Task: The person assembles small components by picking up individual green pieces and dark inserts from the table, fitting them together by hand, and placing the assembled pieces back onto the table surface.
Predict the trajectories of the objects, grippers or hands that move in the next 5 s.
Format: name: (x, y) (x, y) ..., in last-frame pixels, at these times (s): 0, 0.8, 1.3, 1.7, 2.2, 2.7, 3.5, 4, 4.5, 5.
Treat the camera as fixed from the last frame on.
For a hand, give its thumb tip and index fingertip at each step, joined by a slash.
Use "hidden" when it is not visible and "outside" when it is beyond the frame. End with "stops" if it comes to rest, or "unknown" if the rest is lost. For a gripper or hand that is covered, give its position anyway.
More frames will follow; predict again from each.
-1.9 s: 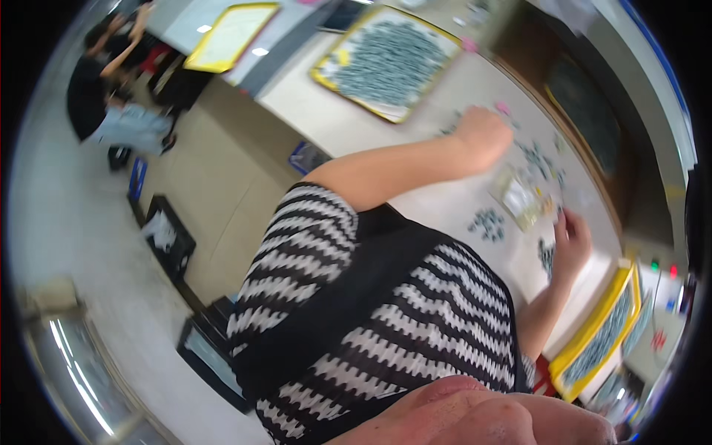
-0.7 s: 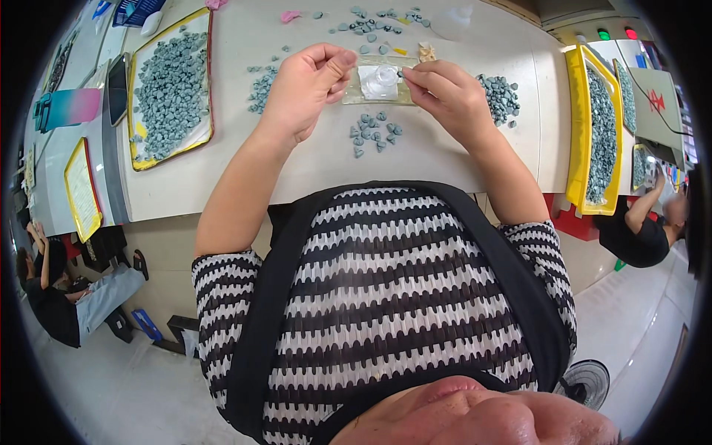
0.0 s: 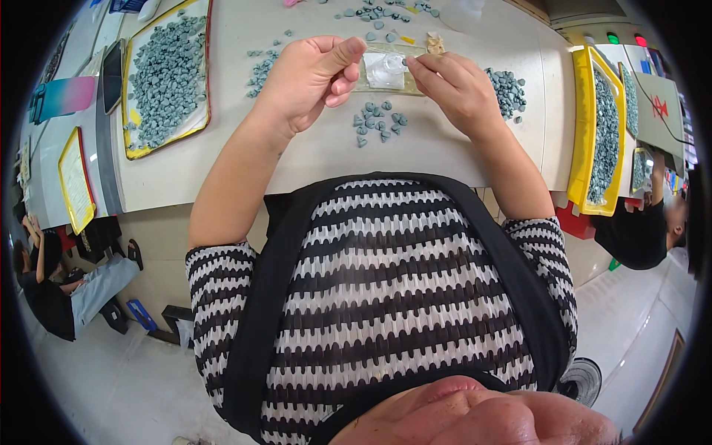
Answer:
green cone piece with dark insert: (405, 61) (410, 59) (410, 62) (414, 67) (420, 73) (418, 73) (404, 64) (404, 66) (406, 71) (404, 74)
small green cap piece: (363, 48) (401, 58) (405, 62) (411, 67) (418, 72) (417, 72) (400, 65) (399, 67) (403, 71) (401, 75)
left hand: (357, 40)/(356, 62) (395, 69)/(393, 60) (397, 69)/(393, 62) (400, 72)/(401, 63) (403, 79)/(414, 69) (403, 80)/(414, 71) (389, 66)/(395, 84) (389, 67)/(391, 91) (400, 75)/(400, 91) (398, 79)/(400, 91)
right hand: (426, 80)/(412, 60) (417, 67)/(413, 64) (413, 72)/(418, 65) (413, 76)/(421, 72) (416, 83)/(426, 73) (418, 81)/(430, 80) (406, 81)/(405, 60) (409, 79)/(407, 59) (410, 80)/(411, 69) (405, 84)/(411, 80)

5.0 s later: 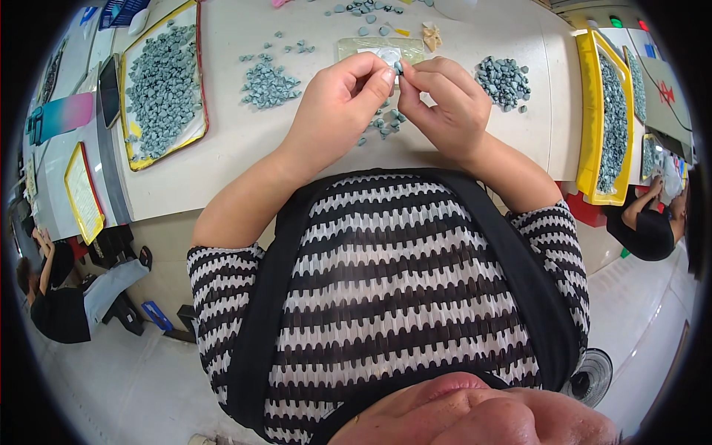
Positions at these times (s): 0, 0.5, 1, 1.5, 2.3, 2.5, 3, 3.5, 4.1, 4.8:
green cone piece with dark insert: (398, 68) (393, 57) (401, 64) (399, 67) (383, 100) stops
small green cap piece: (395, 69) (390, 57) (398, 63) (395, 67) (382, 99) stops
green cone piece with dark insert: hidden hidden hidden hidden hidden hidden (444, 64) (432, 46) (433, 46) (401, 57)
left hand: (391, 75)/(394, 86) (376, 69)/(380, 59) (385, 78)/(391, 66) (386, 77)/(387, 72) (384, 105)/(382, 96) (312, 60)/(313, 51) (312, 49)/(314, 39) (300, 43)/(306, 32) (305, 41)/(308, 31) (344, 48)/(345, 34)
right hand: (399, 79)/(405, 75) (406, 76)/(402, 57) (403, 77)/(402, 67) (403, 79)/(404, 73) (472, 75)/(468, 65) (464, 81)/(457, 66) (454, 64)/(453, 59) (441, 53)/(434, 42) (441, 54)/(439, 45) (421, 73)/(409, 55)

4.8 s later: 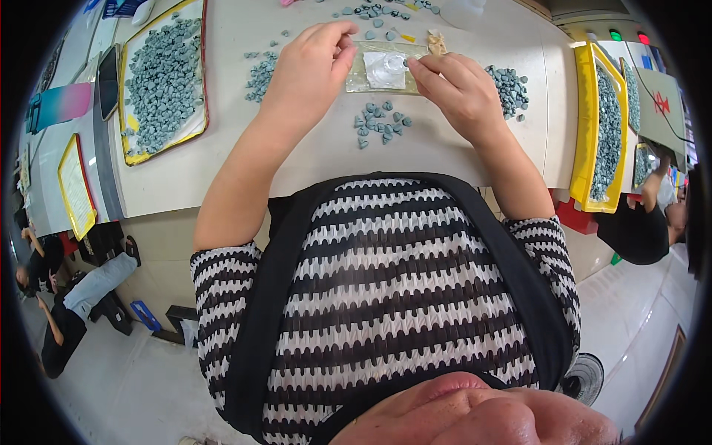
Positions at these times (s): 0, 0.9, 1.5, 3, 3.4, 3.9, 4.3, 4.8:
crumpled beige wiping cloth: (436, 42) (436, 42) (436, 42) (436, 42) (436, 45) (411, 60) (400, 82) (420, 61)
green cone piece with dark insert: (406, 62) (412, 61) (412, 64) (395, 67) (392, 74) (393, 74) (388, 70) (388, 66)
small green cap piece: (352, 37) (399, 62) (408, 64) (391, 66) (390, 73) (390, 73) (386, 69) (385, 64)
left hand: (351, 50)/(352, 37) (391, 65)/(391, 58) (397, 70)/(397, 59) (385, 63)/(378, 68) (386, 74)/(375, 75) (385, 73)/(373, 77) (381, 69)/(371, 74) (379, 66)/(374, 69)
right hand: (425, 80)/(415, 61) (419, 67)/(416, 69) (413, 76)/(421, 70) (440, 62)/(436, 53) (448, 44)/(443, 32) (416, 69)/(412, 51) (405, 95)/(402, 77) (426, 73)/(423, 59)

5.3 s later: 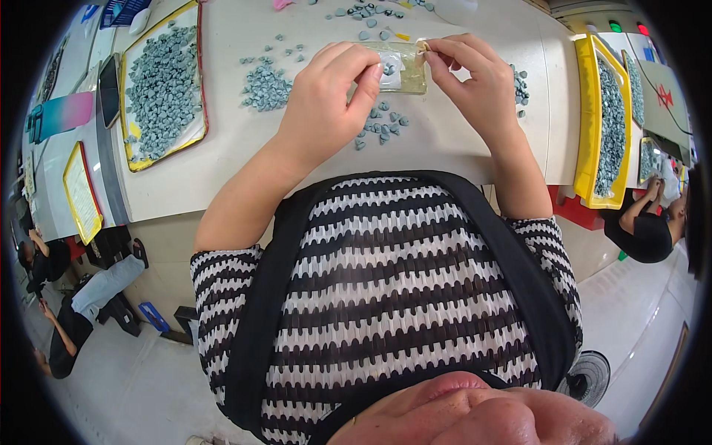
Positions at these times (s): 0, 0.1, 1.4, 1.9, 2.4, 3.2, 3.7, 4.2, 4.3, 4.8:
green cone piece with dark insert: (388, 69) (394, 69) (391, 103) (402, 99) stops
small green cap piece: (385, 69) (391, 68) (389, 102) (404, 99) stops
green cone piece with dark insert: hidden hidden hidden hidden (423, 46) (399, 72) (401, 64) stops
small green cap piece: hidden hidden hidden hidden hidden (394, 71) (373, 62) (377, 62) (382, 66) (398, 67)
left hand: (378, 72)/(373, 70) (379, 74)/(379, 68) (384, 106)/(383, 98) (310, 48)/(306, 36) (310, 53)/(310, 47) (386, 83)/(389, 65) (369, 71)/(370, 56) (373, 67)/(371, 62) (379, 67)/(376, 61) (392, 75)/(388, 68)
right hand: (433, 57)/(430, 42) (431, 56)/(427, 42) (463, 43)/(459, 31) (471, 89)/(470, 83) (438, 58)/(431, 44) (407, 81)/(404, 67) (419, 83)/(409, 64) (411, 77)/(408, 63) (413, 72)/(412, 61) (410, 75)/(408, 70)

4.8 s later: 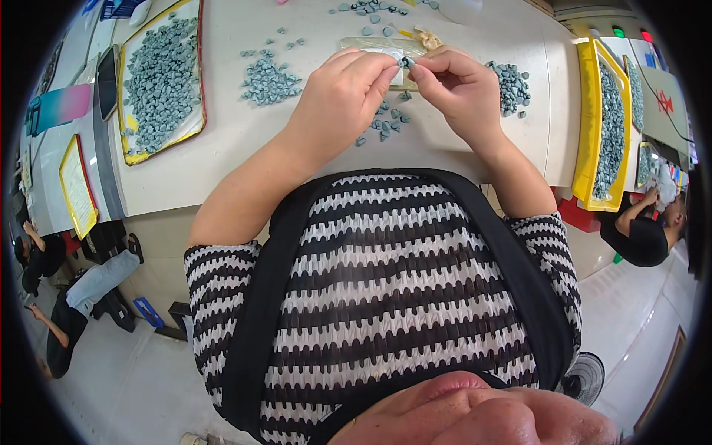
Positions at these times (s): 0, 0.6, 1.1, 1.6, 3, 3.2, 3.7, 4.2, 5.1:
green cone piece with dark insert: (407, 62) (410, 70) (409, 69) (409, 70) (371, 95) stops
small green cap piece: (400, 63) (406, 69) (405, 69) (404, 70) (371, 93) stops
green cone piece with dark insert: hidden hidden hidden hidden hidden hidden (452, 65) (431, 66) (404, 59)
left hand: (394, 71)/(391, 63) (384, 83)/(398, 70) (374, 88)/(399, 66) (381, 95)/(394, 70) (367, 77)/(356, 78) (296, 41)/(293, 31) (302, 43)/(302, 31) (372, 62)/(377, 53) (370, 60)/(372, 55)
right hand: (412, 72)/(411, 67) (411, 74)/(418, 72) (407, 74)/(415, 74) (410, 73)/(416, 70) (475, 77)/(472, 66) (468, 88)/(465, 79) (462, 62)/(454, 57) (421, 76)/(434, 64) (420, 78)/(410, 58)

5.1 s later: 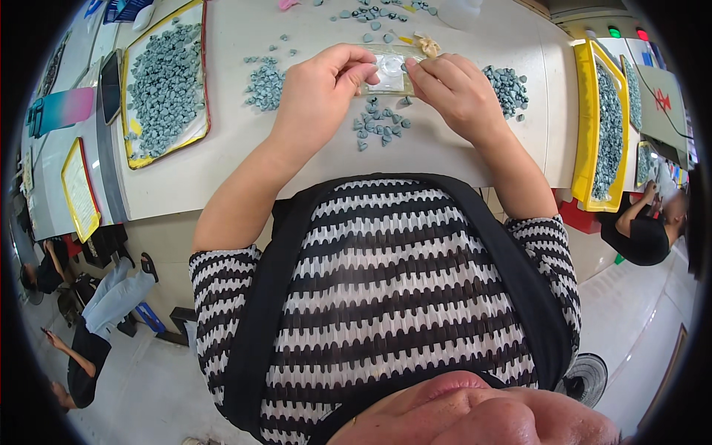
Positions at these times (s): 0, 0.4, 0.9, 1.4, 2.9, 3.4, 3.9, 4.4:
crumpled beige wiping cloth: (428, 47) (428, 47) (428, 47) (428, 47) (422, 45) (426, 46) (399, 55) (402, 55)
green cone piece with dark insert: (404, 66) (402, 67) (404, 69) (402, 78) (382, 72) stops
small green cap piece: (376, 66) (380, 68) (397, 70) (399, 78) (379, 72) stops
left hand: (371, 66)/(373, 62) (377, 70)/(373, 70) (389, 76)/(389, 68) (372, 96)/(393, 78) (372, 73)/(370, 90) (373, 76)/(363, 95) (373, 79)/(363, 98) (374, 83)/(364, 96)
right hand: (420, 84)/(410, 64) (417, 83)/(407, 64) (409, 80)/(408, 75) (403, 82)/(407, 80) (425, 59)/(416, 45) (439, 50)/(431, 34) (411, 74)/(401, 53) (410, 74)/(402, 59)

